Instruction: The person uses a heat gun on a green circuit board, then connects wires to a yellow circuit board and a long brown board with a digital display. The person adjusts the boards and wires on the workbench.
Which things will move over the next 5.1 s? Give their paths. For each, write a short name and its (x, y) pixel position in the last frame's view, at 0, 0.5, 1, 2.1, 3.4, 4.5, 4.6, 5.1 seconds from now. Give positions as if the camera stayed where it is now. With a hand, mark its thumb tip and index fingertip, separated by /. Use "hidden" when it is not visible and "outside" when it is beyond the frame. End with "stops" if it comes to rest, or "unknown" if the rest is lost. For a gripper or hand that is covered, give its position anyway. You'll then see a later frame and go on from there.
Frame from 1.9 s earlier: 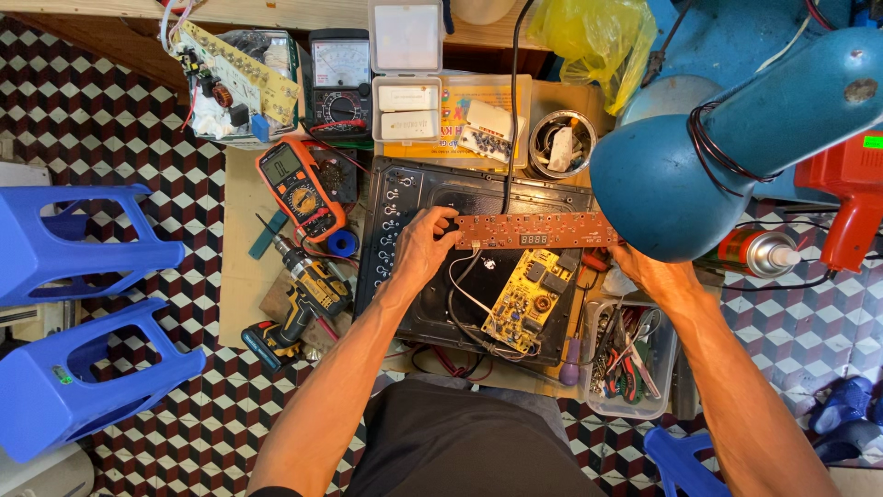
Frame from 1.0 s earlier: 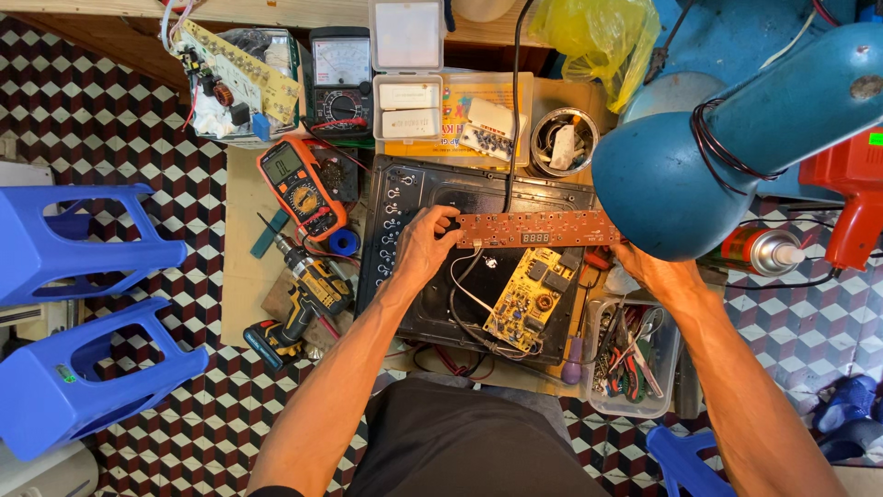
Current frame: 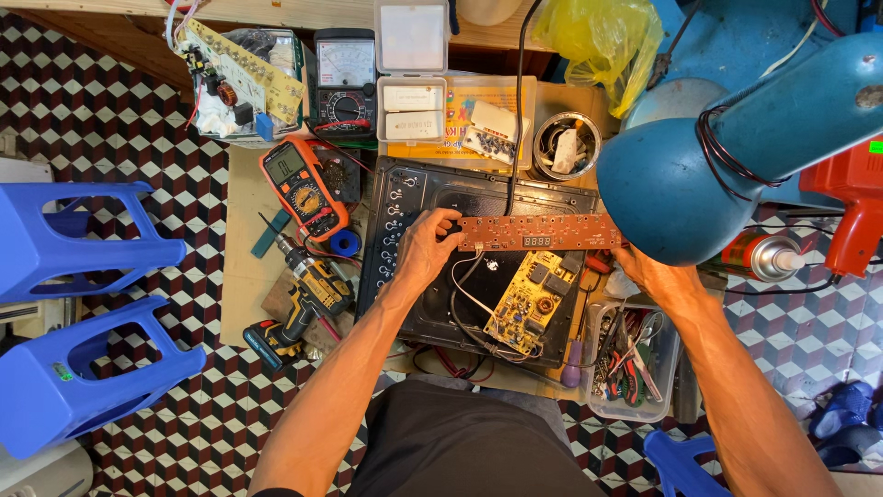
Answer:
right hand: (619, 254)/(619, 228) (618, 252)/(619, 224) (617, 253)/(621, 227) (623, 238)/(622, 220) (632, 230)/(632, 213) (638, 235)/(636, 220) (638, 236)/(636, 219) (643, 238)/(644, 223)

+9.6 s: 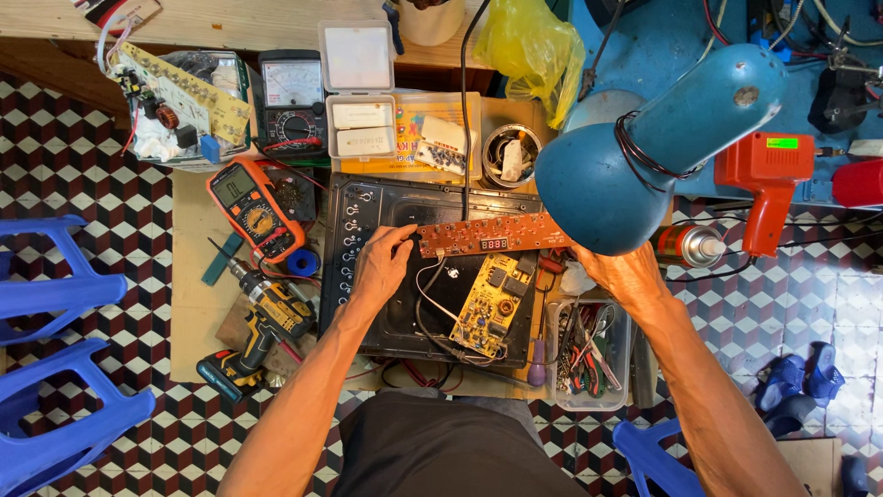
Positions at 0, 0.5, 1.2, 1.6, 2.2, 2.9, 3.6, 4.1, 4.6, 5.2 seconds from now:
long brown circuit board with digital display: (494, 235) (494, 234) (496, 236) (495, 237) (496, 238) (496, 237) (497, 236) (496, 236) (496, 238) (514, 242)
left hand: (411, 243)/(413, 226) (415, 248)/(415, 225) (420, 247)/(413, 227) (423, 247)/(413, 227) (424, 247)/(413, 228) (423, 248)/(415, 228) (422, 242)/(415, 227) (419, 240)/(415, 227) (417, 240)/(413, 228) (522, 279)/(522, 219)
right hand: (577, 239)/(574, 225) (574, 245)/(571, 218) (572, 244)/(575, 232) (572, 246)/(574, 234) (571, 246)/(573, 233) (570, 244)/(572, 233) (572, 247)/(573, 231) (572, 247)/(573, 228) (574, 252)/(574, 226) (582, 271)/(585, 224)

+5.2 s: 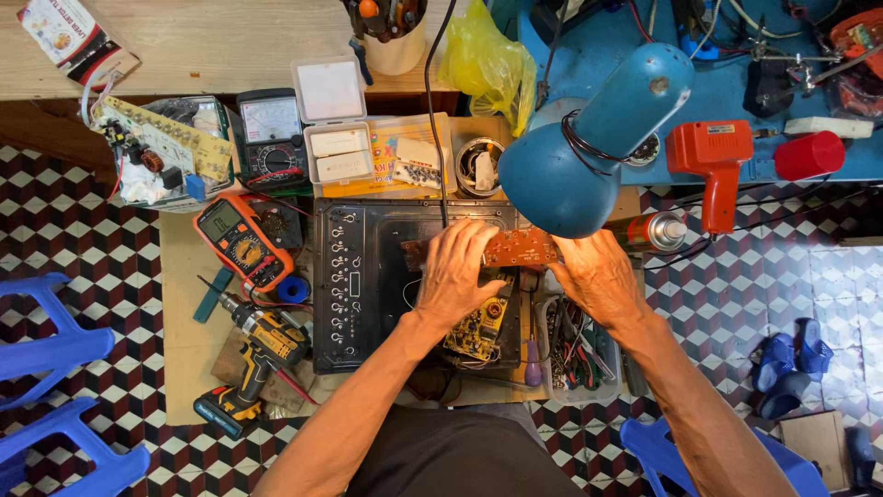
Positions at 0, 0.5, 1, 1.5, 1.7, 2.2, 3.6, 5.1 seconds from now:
long brown circuit board with digital display: (488, 250) (489, 259) (364, 226) (353, 251) (361, 254) (378, 260) (403, 356) (389, 350)
left hand: (502, 284)/(493, 228) (492, 278)/(492, 233) (386, 222)/(337, 201) (338, 236)/(296, 234) (349, 241)/(320, 244) (352, 242)/(351, 256) (373, 375)/(396, 375) (378, 424)/(334, 417)
right hand: (554, 269)/(549, 225) (549, 288)/(549, 237) (541, 335)/(561, 291) (477, 337)/(495, 299) (470, 322)/(494, 281) (469, 306)/(502, 263) (516, 343)/(534, 301) (536, 366)/(543, 324)

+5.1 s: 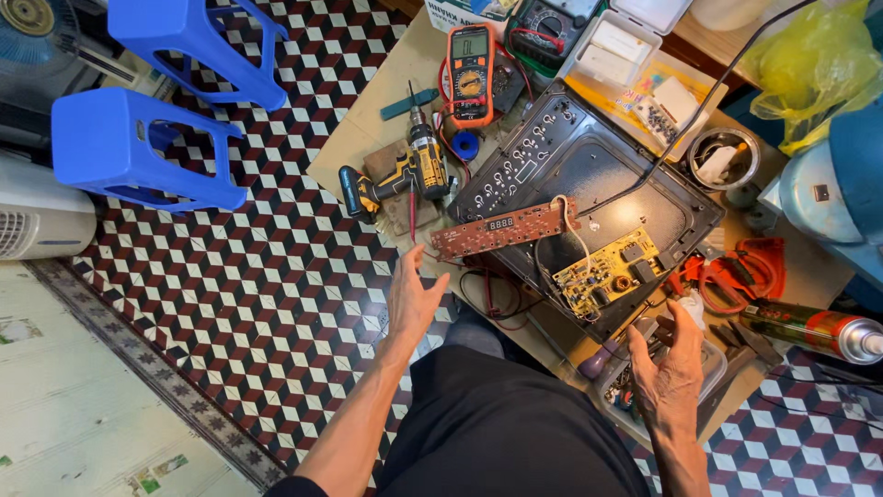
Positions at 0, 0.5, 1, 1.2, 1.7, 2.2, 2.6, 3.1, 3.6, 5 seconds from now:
left hand: (447, 277)/(420, 243) (436, 261)/(424, 216) (436, 260)/(424, 221) (432, 260)/(421, 220) (432, 261)/(420, 221) stops
right hand: (631, 330)/(672, 300) (569, 345)/(605, 315) (525, 328)/(540, 298) (479, 311)/(483, 290) (446, 299)/(451, 281) (441, 306)/(445, 289) (438, 305)/(444, 285) (436, 306)/(442, 285) (453, 303)/(461, 279) (450, 310)/(456, 288)

